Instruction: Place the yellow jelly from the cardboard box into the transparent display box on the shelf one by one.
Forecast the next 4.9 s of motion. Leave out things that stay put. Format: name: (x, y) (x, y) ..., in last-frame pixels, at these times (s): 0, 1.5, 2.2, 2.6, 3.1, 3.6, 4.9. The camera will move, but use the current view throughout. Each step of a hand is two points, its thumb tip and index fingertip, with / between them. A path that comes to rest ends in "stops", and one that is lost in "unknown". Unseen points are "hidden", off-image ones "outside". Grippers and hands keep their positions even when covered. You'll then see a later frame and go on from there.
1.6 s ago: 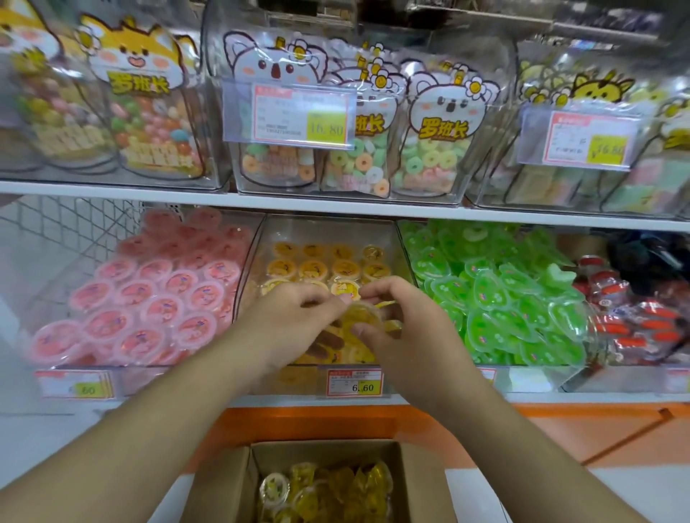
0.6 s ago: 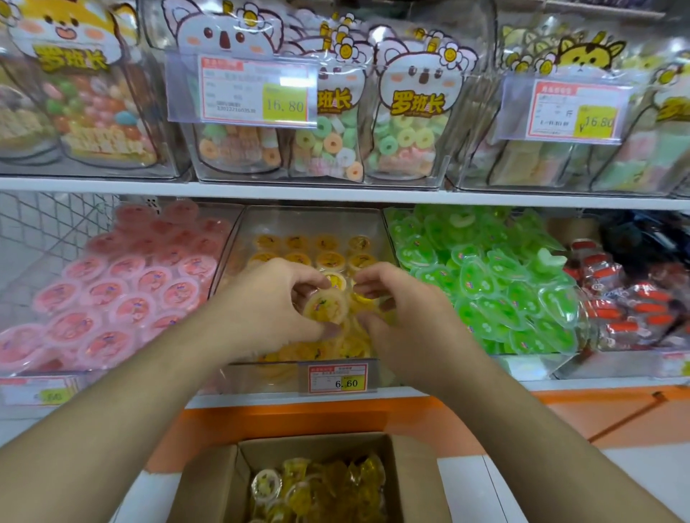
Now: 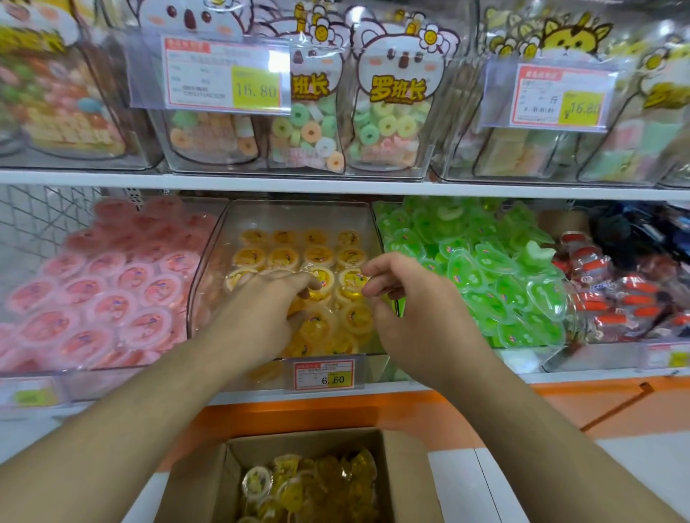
yellow jelly cup: (316, 324) (323, 311) stops
left hand: (310, 308)/(318, 283) (310, 326)/(328, 301) (221, 507)/(238, 467) (215, 515)/(217, 458) (206, 501)/(218, 458) (211, 506)/(221, 461) (256, 389)/(275, 355)
right hand: (376, 296)/(363, 274) (372, 303)/(360, 282) (288, 494)/(271, 476) outside/(259, 510) outside outside (308, 368)/(302, 377)

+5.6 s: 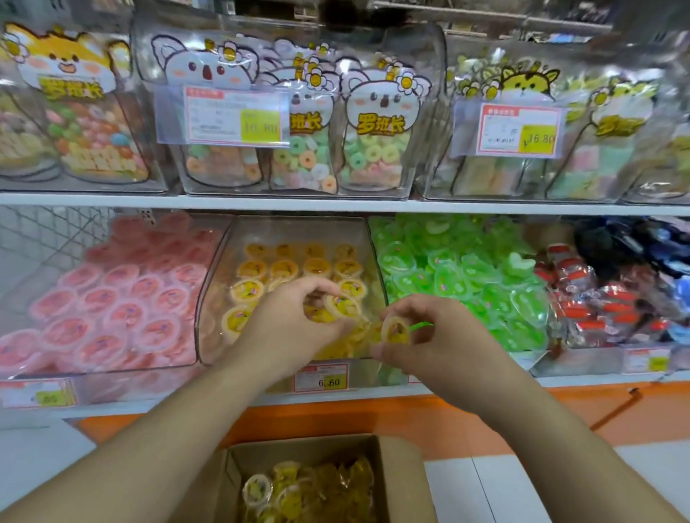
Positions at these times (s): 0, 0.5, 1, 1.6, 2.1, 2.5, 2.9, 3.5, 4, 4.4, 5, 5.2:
yellow jelly cup: (341, 308) (352, 317) stops
yellow jelly cup: (396, 332) (400, 337) (397, 335) (308, 332) (271, 343) (260, 344) stops
yellow jelly cup: hidden hidden hidden hidden hidden hidden hidden hidden hidden (265, 513) (238, 522) (240, 519)
left hand: (359, 319)/(345, 295) (363, 324)/(357, 300) (356, 324)/(353, 299) (208, 334)/(227, 310) (187, 332)/(210, 304) (193, 330)/(215, 305) (200, 349)/(216, 325) outside/(215, 458) (235, 515)/(226, 454) outside/(258, 476) outside/(253, 488) outside/(255, 480)
right hand: (368, 349)/(382, 329) (375, 348)/(390, 330) (370, 348)/(396, 313) (288, 351)/(302, 316) (241, 360)/(245, 344) (249, 359)/(241, 352) (257, 384)/(244, 364) outside/(291, 521) outside outside/(270, 477) outside outside

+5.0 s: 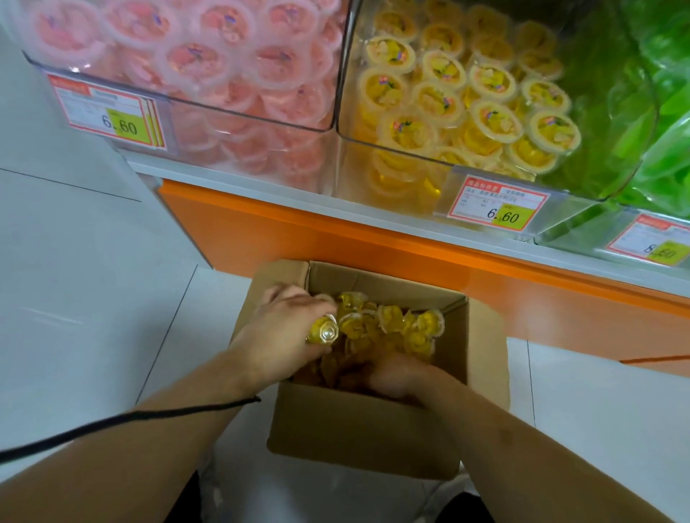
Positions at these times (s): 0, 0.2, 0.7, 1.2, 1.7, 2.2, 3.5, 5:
yellow jelly cup: (322, 329) (324, 327) (353, 269) (451, 123) (442, 66) (444, 76) (516, 170) (522, 163)
yellow jelly cup: hidden hidden (408, 295) (553, 121) (476, 137) (465, 147) stops
left hand: (335, 343)/(339, 305) (338, 338)/(341, 299) (394, 291)/(375, 275) (470, 130)/(473, 91) (461, 46)/(443, 15) (467, 59)/(452, 26) (537, 133)/(560, 130) (556, 137)/(563, 119)
right hand: (344, 381)/(334, 370) (344, 378)/(339, 364) (420, 298)/(399, 275) (571, 120)/(562, 87) (501, 117)/(500, 126) (531, 124)/(519, 127) (650, 100)/(628, 81) (665, 137)/(644, 81)

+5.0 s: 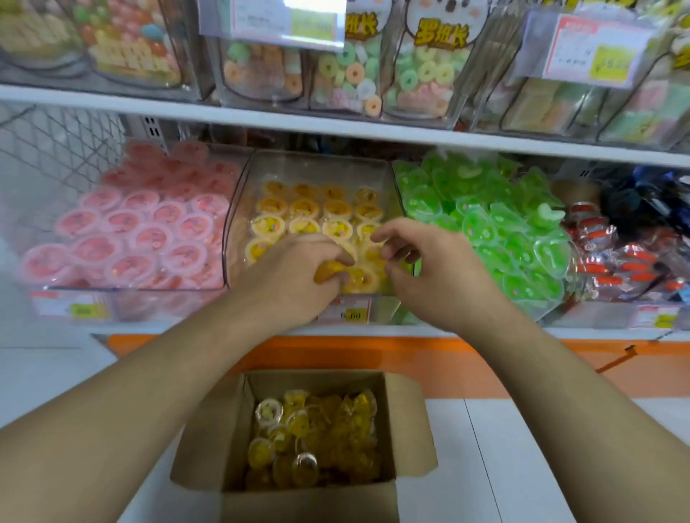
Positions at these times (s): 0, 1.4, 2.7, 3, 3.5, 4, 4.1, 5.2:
yellow jelly cup: hidden (366, 413) (342, 412) (346, 421) (324, 412) (312, 426) (312, 426) (269, 307)
left hand: (349, 272)/(355, 260) (368, 425)/(375, 398) (347, 421)/(347, 396) (352, 429)/(355, 411) (326, 426)/(326, 396) (315, 435)/(316, 411) (315, 437)/(316, 409) (279, 326)/(270, 286)
right hand: (397, 265)/(374, 243) (389, 423)/(382, 386) (389, 419)/(384, 387) (390, 420)/(383, 386) (382, 417)/(376, 381) (364, 460)/(362, 449) (366, 460)/(372, 451) (305, 371)/(308, 319)

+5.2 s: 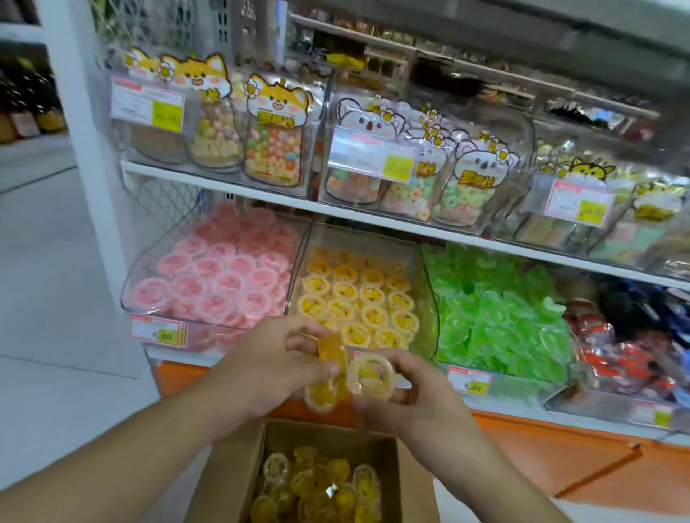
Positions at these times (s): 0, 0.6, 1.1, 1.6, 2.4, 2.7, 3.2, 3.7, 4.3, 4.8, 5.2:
yellow jelly cup: (371, 376) (331, 251) (323, 244) stops
yellow jelly cup: (322, 393) (275, 288) (282, 284) (308, 288) (374, 286) (373, 287) (359, 262) (350, 251) stops
yellow jelly cup: (331, 354) (274, 257) (279, 252) (301, 254) (342, 276) (337, 276) (319, 263) (313, 268) (317, 266) (368, 282) (377, 250)
left hand: (338, 370)/(332, 337) (282, 271)/(275, 252) (286, 266)/(277, 243) (314, 269)/(303, 245) (351, 296)/(354, 258) (349, 294)/(342, 267) (327, 279)/(325, 256) (321, 283)/(320, 261) (324, 283)/(326, 259) (382, 299)/(378, 274) (387, 261)/(373, 249)
right hand: (356, 411)/(360, 367) (316, 254)/(330, 257) (325, 254)/(322, 242) (321, 294)/(323, 273) (389, 279)/(372, 279) (377, 283)/(376, 260) (342, 262)/(366, 260) (337, 249)/(352, 251) (351, 274)/(347, 247) (383, 287)/(380, 275) (425, 303)/(421, 292)

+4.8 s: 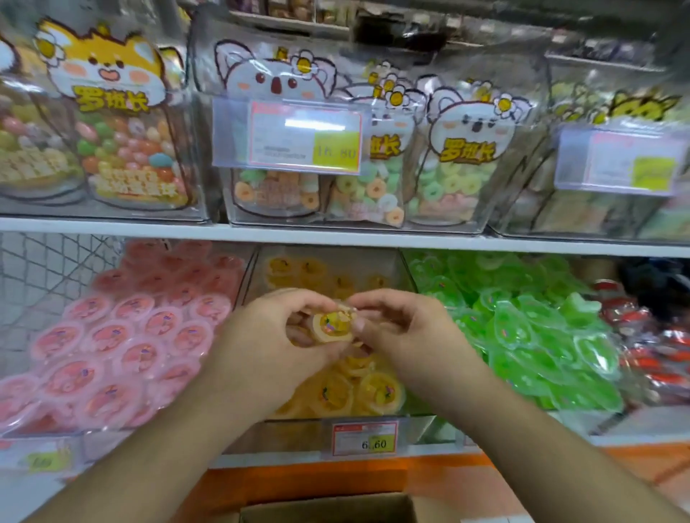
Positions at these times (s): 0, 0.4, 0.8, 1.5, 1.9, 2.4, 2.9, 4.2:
yellow jelly cup: (333, 325) (344, 268) (341, 272) stops
left hand: (355, 349)/(345, 312) (360, 279)/(341, 266) (357, 283)/(342, 272) (365, 291)/(355, 273) outside/(355, 516) outside outside outside
right hand: (356, 326)/(350, 309) (419, 336)/(411, 318) (425, 339)/(412, 320) (419, 352)/(416, 320) (399, 511)/(389, 460) outside outside outside

